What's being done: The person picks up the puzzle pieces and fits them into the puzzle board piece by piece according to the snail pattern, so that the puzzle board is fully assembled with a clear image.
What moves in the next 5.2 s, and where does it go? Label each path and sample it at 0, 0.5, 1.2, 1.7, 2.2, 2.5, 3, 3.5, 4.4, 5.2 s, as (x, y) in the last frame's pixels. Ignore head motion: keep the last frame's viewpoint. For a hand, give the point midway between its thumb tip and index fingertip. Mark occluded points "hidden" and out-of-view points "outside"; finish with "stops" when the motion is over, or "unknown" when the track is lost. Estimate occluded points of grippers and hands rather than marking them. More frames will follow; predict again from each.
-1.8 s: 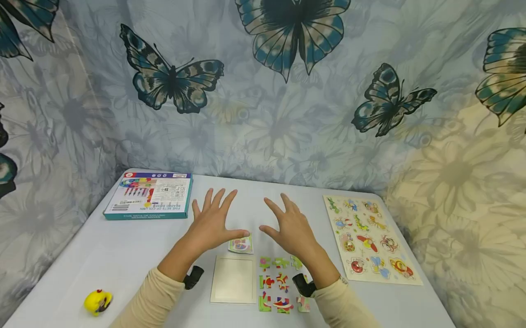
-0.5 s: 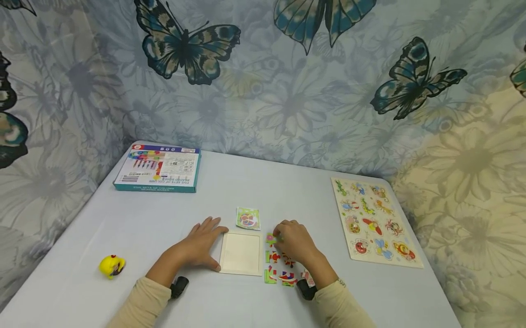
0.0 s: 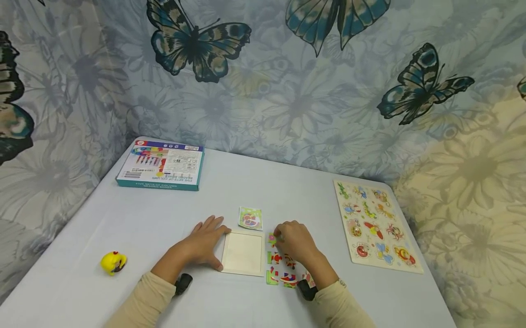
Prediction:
green corner puzzle piece with pink flower: (273, 240) (240, 238) (233, 238) stops
green edge puzzle piece: (290, 242) (290, 242) (290, 242) (290, 242) (289, 241) (290, 240) (255, 240) (244, 239) stops
right hand: (282, 241) (250, 240) (241, 241) (275, 241) (295, 244) (295, 243) (263, 242) (252, 243) (289, 237) (313, 242)

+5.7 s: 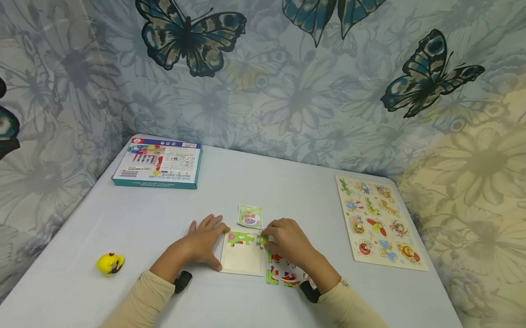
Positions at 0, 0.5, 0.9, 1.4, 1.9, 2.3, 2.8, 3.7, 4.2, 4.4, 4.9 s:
green and red edge puzzle piece: (273, 258) (273, 258) (273, 258) (275, 256) (272, 255) (246, 250) (234, 249) stops
right hand: (272, 243) (264, 244) (269, 246) (283, 260) (279, 258) (254, 253) (241, 251) (271, 253) (296, 261) stops

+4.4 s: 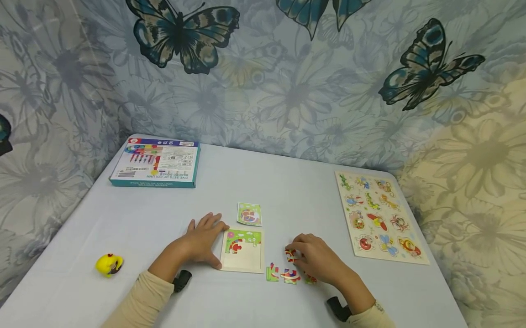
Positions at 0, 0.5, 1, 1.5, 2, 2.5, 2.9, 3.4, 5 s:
red snail shell center puzzle piece: (290, 255) (291, 255) (259, 249) (243, 249) stops
green edge puzzle piece with snail face: (309, 255) (309, 255) (309, 255) (309, 255) (309, 255) (308, 255) (308, 255) (309, 256) (254, 248)
right hand: (297, 258) (298, 256) (268, 251) (253, 252) (251, 252) (274, 254) (314, 256) (318, 259) (261, 255)

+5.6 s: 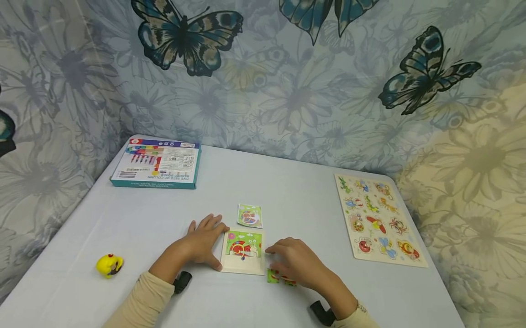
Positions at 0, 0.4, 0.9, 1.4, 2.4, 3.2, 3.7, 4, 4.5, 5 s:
green corner puzzle piece with red tab: (272, 275) (273, 275) (272, 275) (238, 262) (231, 260) stops
red and purple striped puzzle piece: (289, 281) hidden hidden hidden hidden (290, 278) (289, 277) (275, 271) (242, 260) (241, 260)
right hand: (275, 263) (281, 279) (279, 278) (248, 266) (241, 265) (298, 281) (298, 281) (285, 276) (253, 266) (249, 264)

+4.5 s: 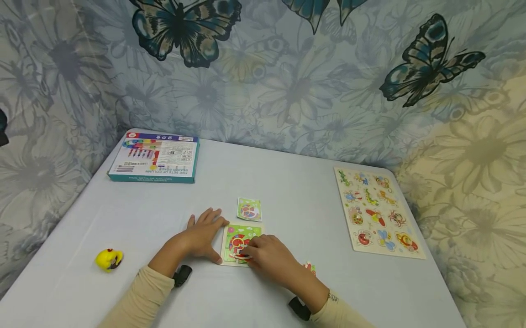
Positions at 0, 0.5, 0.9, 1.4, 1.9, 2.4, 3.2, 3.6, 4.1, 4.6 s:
green and red corner puzzle piece: (310, 268) (310, 268) (310, 268) (310, 269) (310, 270) (310, 270) (256, 256) stops
right hand: (253, 260) (249, 258) (250, 258) (287, 267) (313, 273) (312, 274) (261, 258) stops

